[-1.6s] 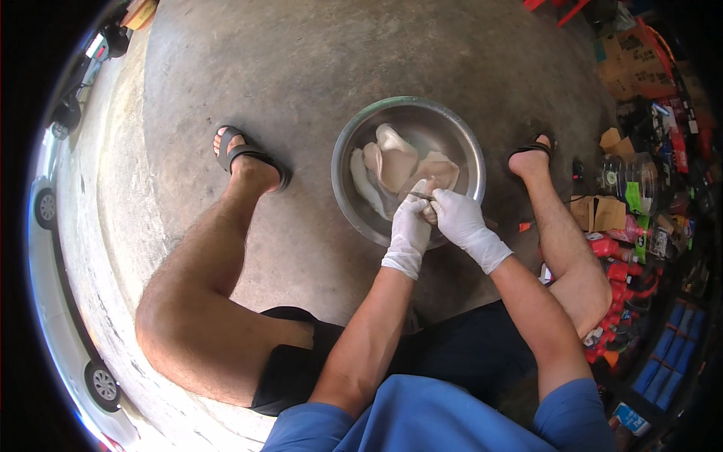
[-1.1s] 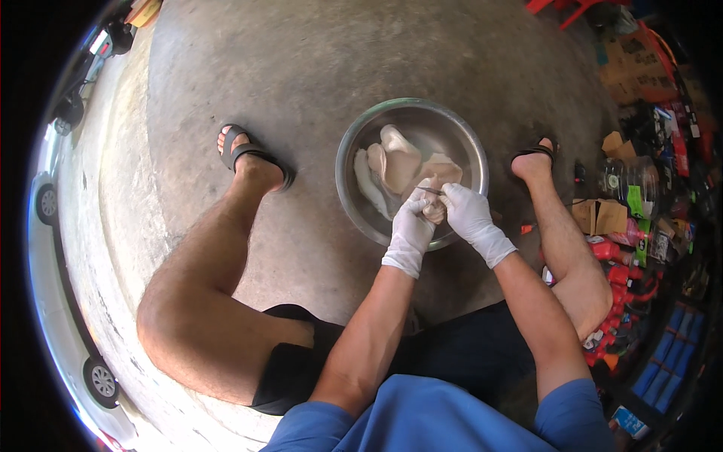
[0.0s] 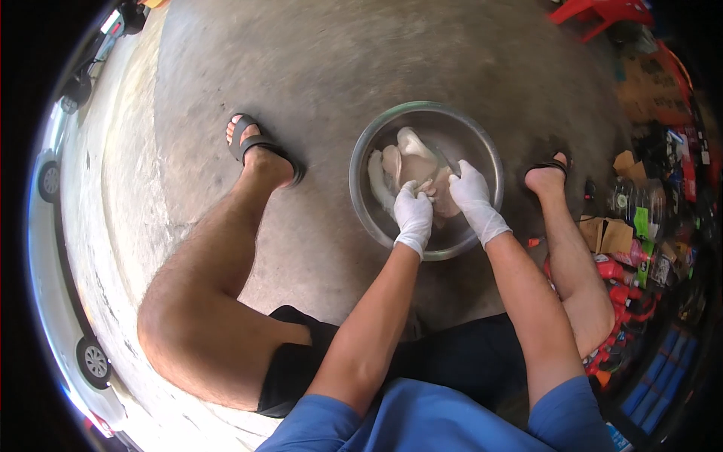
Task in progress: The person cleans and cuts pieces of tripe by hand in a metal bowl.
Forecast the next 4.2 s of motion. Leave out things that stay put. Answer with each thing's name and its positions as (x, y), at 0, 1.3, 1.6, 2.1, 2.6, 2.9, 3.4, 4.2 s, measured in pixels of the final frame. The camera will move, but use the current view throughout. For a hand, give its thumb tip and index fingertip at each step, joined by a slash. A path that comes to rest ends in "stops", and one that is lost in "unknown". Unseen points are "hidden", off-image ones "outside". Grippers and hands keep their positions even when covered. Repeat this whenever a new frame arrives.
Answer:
small knife with brown handle: (460, 173) (482, 170) (476, 182) (467, 198) (475, 204) (476, 199) (475, 198) (466, 183)
ragged pale strip of tripe: (436, 190) (456, 195) (450, 198) (447, 197) (451, 203) (454, 204) (452, 200) (447, 192)
left hand: (426, 191)/(421, 184) (448, 199)/(452, 200) (443, 195)/(448, 191) (440, 184)/(442, 186) (456, 202)/(455, 206) (446, 193)/(450, 198) (452, 201)/(454, 203) (435, 205)/(440, 203)
right hand: (453, 173)/(460, 167) (468, 168)/(465, 166) (462, 181)/(460, 184) (453, 197)/(450, 202) (462, 194)/(461, 202) (461, 200)/(459, 198) (464, 197)/(462, 195) (454, 186)/(450, 179)

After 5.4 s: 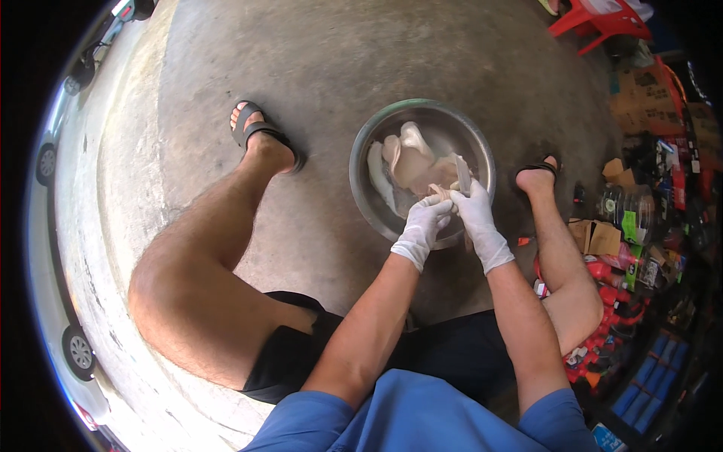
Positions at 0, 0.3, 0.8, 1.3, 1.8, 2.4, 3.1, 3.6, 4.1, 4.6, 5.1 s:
small knife with brown handle: (464, 186) (463, 186) (459, 189) (452, 195) (452, 200) (457, 196) (457, 195) (466, 190) (464, 190) (457, 193) (467, 184)
left hand: (451, 202)/(450, 195) (444, 200)/(442, 191) (449, 202)/(451, 193) (449, 205)/(449, 196) (453, 206)/(450, 194) (448, 205)/(451, 192) (446, 204)/(451, 195) (452, 205)/(454, 192) (450, 205)/(455, 191) (446, 205)/(450, 188) (437, 207)/(444, 187)
right hand: (451, 192)/(455, 187) (459, 190)/(462, 186) (465, 194)/(466, 191) (459, 201)/(460, 197) (460, 205)/(459, 200) (464, 201)/(466, 197) (470, 201)/(470, 198) (474, 196)/(475, 193) (470, 197)/(470, 192) (465, 199)/(466, 193) (470, 190)/(470, 184)

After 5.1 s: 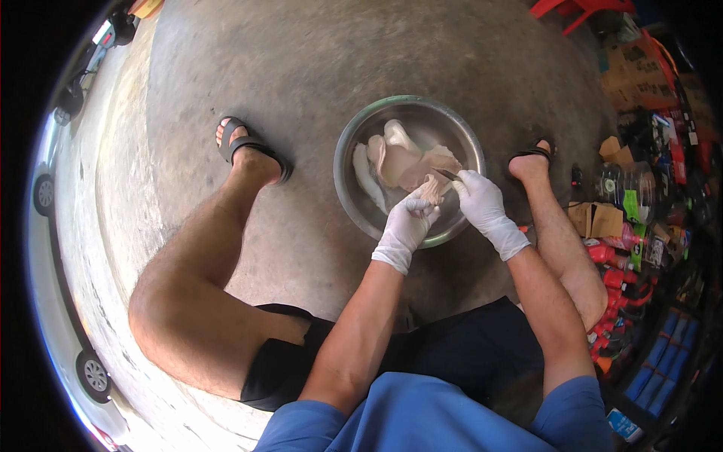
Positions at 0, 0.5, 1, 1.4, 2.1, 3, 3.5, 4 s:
small knife with brown handle: (454, 177) (453, 179) (451, 182) (435, 196) (445, 174) (450, 183) (447, 179) (442, 182)
left hand: (425, 204)/(432, 182) (442, 202)/(439, 187) (439, 202)/(438, 191) (436, 204)/(437, 191) (422, 198)/(423, 188) (444, 203)/(440, 188) (435, 194)/(432, 188) (432, 196)/(435, 187)
right hand: (458, 183)/(458, 177) (440, 184)/(438, 186) (456, 191)/(457, 186) (448, 197)/(448, 194) (457, 181)/(449, 169) (443, 190)/(446, 174) (440, 185)/(441, 180) (446, 189)/(448, 184)

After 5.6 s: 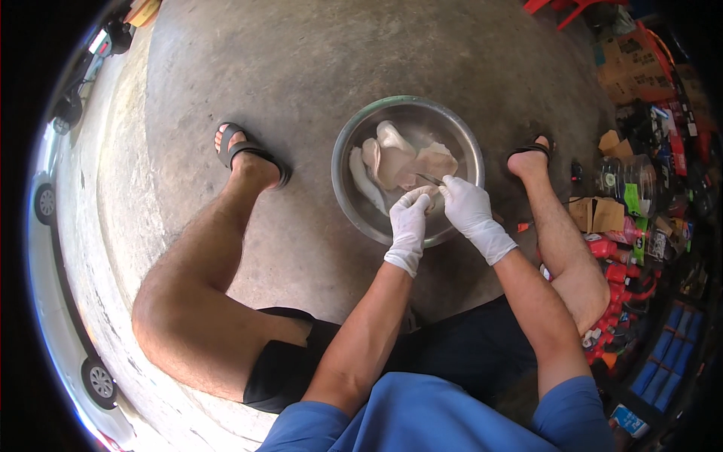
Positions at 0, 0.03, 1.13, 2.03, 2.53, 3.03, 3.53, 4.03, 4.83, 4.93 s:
small knife with brown handle: (437, 183) (436, 184) (430, 191) (432, 193) (444, 186) (440, 187) (455, 181) (432, 191) stops
left hand: (425, 194)/(429, 190) (425, 194)/(429, 191) (430, 199)/(434, 194) (429, 200)/(433, 192) (425, 193)/(430, 180) (439, 204)/(435, 196) (437, 192)/(438, 186) (426, 191)/(430, 192) (432, 200)/(435, 195) (432, 199)/(435, 196)

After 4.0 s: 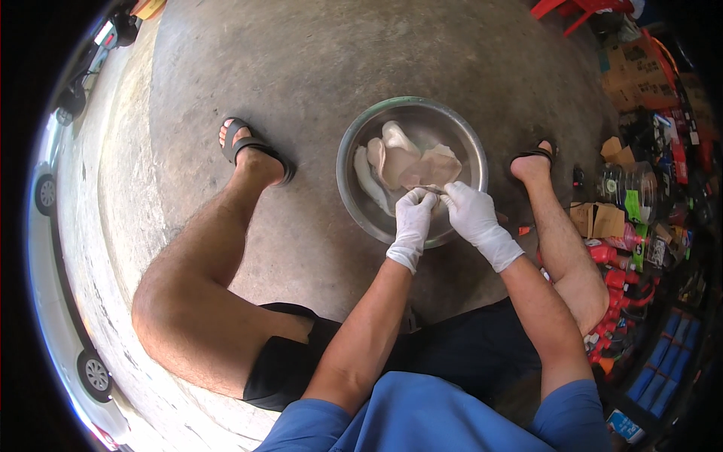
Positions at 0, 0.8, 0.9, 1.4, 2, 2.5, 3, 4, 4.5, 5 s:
small knife with brown handle: (439, 192) (444, 192) (442, 195) (446, 192) (447, 188) (459, 181) (456, 184) (445, 190) (450, 189) (460, 179)
left hand: (433, 192)/(437, 193) (438, 200)/(441, 196) (438, 200)/(442, 197) (435, 197)/(440, 194) (434, 198)/(438, 192) (434, 199)/(427, 184) (436, 192)/(439, 190) (432, 195)/(431, 187) (446, 202)/(444, 188) (445, 207)/(443, 185)

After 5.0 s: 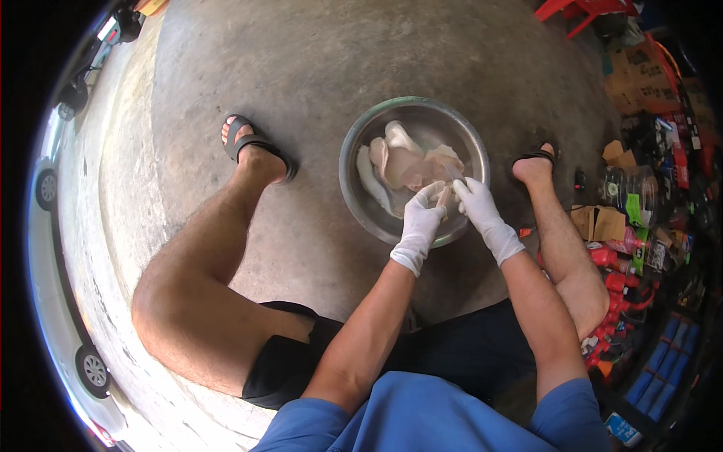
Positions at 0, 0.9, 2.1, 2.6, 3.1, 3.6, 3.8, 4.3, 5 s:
small knife with brown handle: (460, 180) (465, 177) (442, 193) (466, 182) (457, 184) (444, 188) (453, 187) stops
ragged pale strip of tripe: (445, 195) (443, 202) (441, 208) (440, 205) (442, 198) (434, 208) (440, 208) (431, 208) (439, 205)
left hand: (445, 208)/(443, 185) (443, 205)/(447, 192) (440, 205)/(447, 190) (438, 205)/(449, 188) (442, 204)/(441, 202) (429, 204)/(439, 192) (434, 205)/(446, 194) (431, 203)/(438, 195) (437, 209)/(441, 198)
right hand: (453, 186)/(453, 189) (462, 180)/(466, 179) (445, 199)/(447, 194) (463, 185)/(459, 178) (451, 192)/(449, 179) (450, 192)/(453, 184) (457, 193)/(460, 186) stops

